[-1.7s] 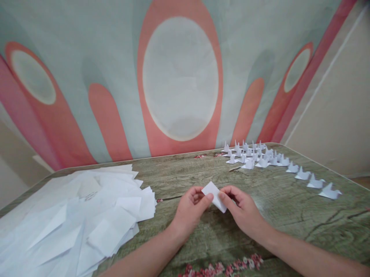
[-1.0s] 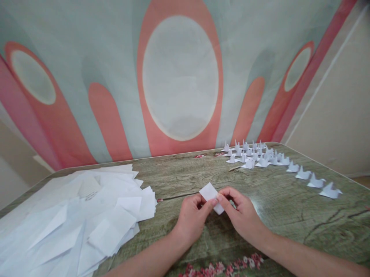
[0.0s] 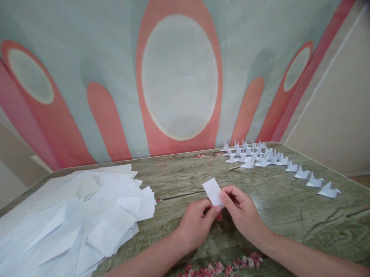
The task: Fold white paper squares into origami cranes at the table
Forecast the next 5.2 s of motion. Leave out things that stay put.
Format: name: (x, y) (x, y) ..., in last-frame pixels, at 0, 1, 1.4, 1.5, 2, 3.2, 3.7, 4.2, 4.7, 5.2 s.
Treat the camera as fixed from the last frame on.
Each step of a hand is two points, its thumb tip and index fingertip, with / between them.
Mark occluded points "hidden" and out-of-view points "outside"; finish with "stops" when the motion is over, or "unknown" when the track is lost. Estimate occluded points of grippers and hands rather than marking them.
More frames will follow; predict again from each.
folded white origami paper: (214, 193) (212, 197) (211, 200) (211, 201) (211, 204) (215, 192) (217, 201) stops
left hand: (220, 207)/(221, 220) (214, 201)/(214, 211) (205, 193)/(203, 207) (204, 193)/(201, 206) (200, 191)/(198, 206) (211, 202)/(210, 218) (215, 207)/(211, 189) (214, 204)/(213, 192) (212, 201)/(212, 191) (212, 200)/(212, 192)
right hand: (221, 194)/(220, 201) (219, 198)/(218, 203) (217, 199)/(217, 206) (217, 200)/(217, 207) (215, 202)/(217, 210) (220, 194)/(220, 199) (226, 189)/(225, 189) (227, 190)/(222, 188) (224, 193)/(220, 188) (224, 193)/(220, 189)

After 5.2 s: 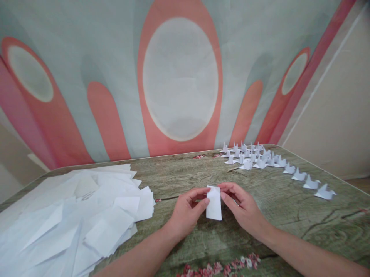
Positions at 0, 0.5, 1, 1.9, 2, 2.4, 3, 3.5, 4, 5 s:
left hand: (211, 201)/(211, 192) (210, 201)/(212, 192) (211, 201)/(212, 192) (214, 205)/(214, 192) (214, 205)/(214, 192) (213, 203)/(213, 191) (213, 204)/(213, 190) (214, 205)/(214, 190) (215, 207)/(214, 193) (216, 211)/(215, 200)
right hand: (223, 194)/(219, 189) (223, 194)/(220, 189) (221, 201)/(217, 199) (221, 202)/(217, 199) (221, 201)/(217, 198) (222, 203)/(216, 196) (221, 205)/(216, 196) (220, 204)/(216, 196) (221, 202)/(216, 199) (221, 202)/(215, 199)

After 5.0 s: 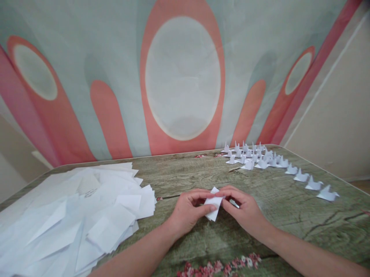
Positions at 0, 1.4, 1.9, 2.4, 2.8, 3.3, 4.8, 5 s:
folded white origami paper: (214, 204) (212, 205) (211, 204) (210, 196) (211, 201) (212, 201) (213, 209) (212, 211)
left hand: (217, 210)/(216, 200) (217, 210)/(215, 201) (214, 206)/(214, 203) (215, 209)/(212, 191) (209, 197)/(212, 194) (210, 197)/(213, 193) (213, 202)/(208, 198) (213, 202)/(208, 198)
right hand: (222, 202)/(216, 199) (221, 202)/(218, 201) (221, 203)/(217, 203) (224, 197)/(218, 193) (222, 198)/(217, 195) (221, 198)/(217, 197) (222, 202)/(218, 199) (218, 204)/(217, 207)

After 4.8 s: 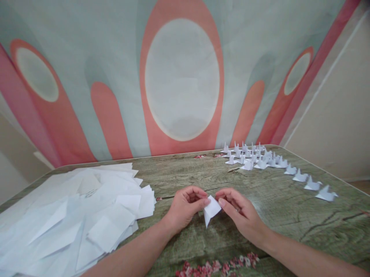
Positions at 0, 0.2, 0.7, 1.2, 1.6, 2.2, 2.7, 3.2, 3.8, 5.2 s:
folded white origami paper: (212, 209) (210, 211) (215, 192) (213, 192) (213, 196) (215, 196) (215, 198) stops
left hand: (212, 202)/(207, 198) (211, 202)/(207, 198) (210, 201)/(213, 193) (209, 201)/(210, 188) (210, 203)/(212, 192) (211, 203)/(215, 194) (210, 203)/(211, 203) (211, 204)/(209, 204) (211, 204)/(209, 206) (211, 205)/(213, 205)
right hand: (220, 202)/(217, 199) (216, 204)/(215, 207) (224, 191)/(221, 193) (223, 193)/(222, 196) (220, 197)/(222, 202) (221, 198)/(222, 203) (219, 204)/(218, 206) (219, 206)/(212, 204) stops

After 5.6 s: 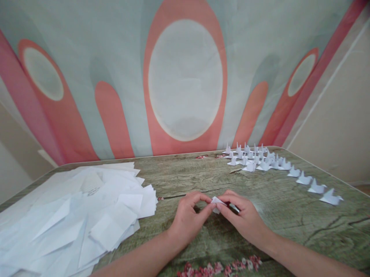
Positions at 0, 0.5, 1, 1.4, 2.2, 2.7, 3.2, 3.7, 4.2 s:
left hand: (213, 205)/(213, 206) (213, 204)/(210, 203) (211, 202)/(212, 196) (217, 209)/(214, 198) (217, 208)/(213, 201) (216, 210)/(219, 204) (214, 200)/(212, 206) stops
right hand: (219, 206)/(214, 206) (218, 206)/(213, 204) (220, 198)/(218, 196) (219, 199)/(218, 198) (215, 205)/(214, 204) (216, 204)/(216, 208) (214, 211)/(222, 221) (214, 212)/(222, 220) (221, 202)/(224, 214)

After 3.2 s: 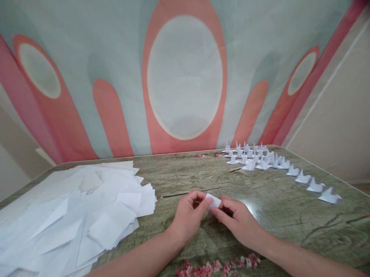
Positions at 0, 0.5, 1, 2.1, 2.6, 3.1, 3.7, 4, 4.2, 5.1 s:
folded white origami paper: (213, 202) (211, 204) (211, 201) (220, 212) (218, 216) (217, 211) (214, 204) (213, 203) (212, 203) (215, 205)
left hand: (213, 199)/(211, 204) (212, 197)/(209, 203) (212, 199)/(212, 204) (217, 209)/(218, 204) (219, 215)/(214, 195) (217, 212)/(211, 193) (211, 201)/(210, 192) (219, 212)/(210, 191) (217, 213)/(209, 191) (217, 226)/(217, 210)
right hand: (213, 209)/(221, 220) (213, 210)/(220, 219) (219, 201)/(222, 213) (218, 202)/(220, 210) (217, 205)/(219, 212) (218, 201)/(217, 208) (221, 203)/(216, 201) (221, 202)/(219, 203) (220, 203)/(216, 204) (219, 204)/(216, 207)

